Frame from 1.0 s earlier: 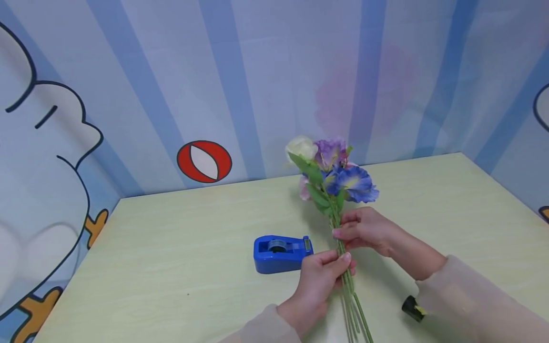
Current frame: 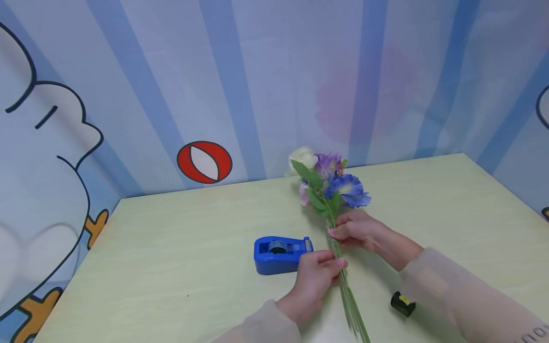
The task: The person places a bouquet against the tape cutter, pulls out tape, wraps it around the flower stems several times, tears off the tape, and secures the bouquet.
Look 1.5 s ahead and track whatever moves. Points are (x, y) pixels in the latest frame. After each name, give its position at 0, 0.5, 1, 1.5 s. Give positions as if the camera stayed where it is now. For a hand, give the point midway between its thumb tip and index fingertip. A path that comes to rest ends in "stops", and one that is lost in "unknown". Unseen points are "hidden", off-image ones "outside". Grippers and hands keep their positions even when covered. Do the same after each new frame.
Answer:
left hand: (339, 251) (334, 252) (328, 253) (328, 253)

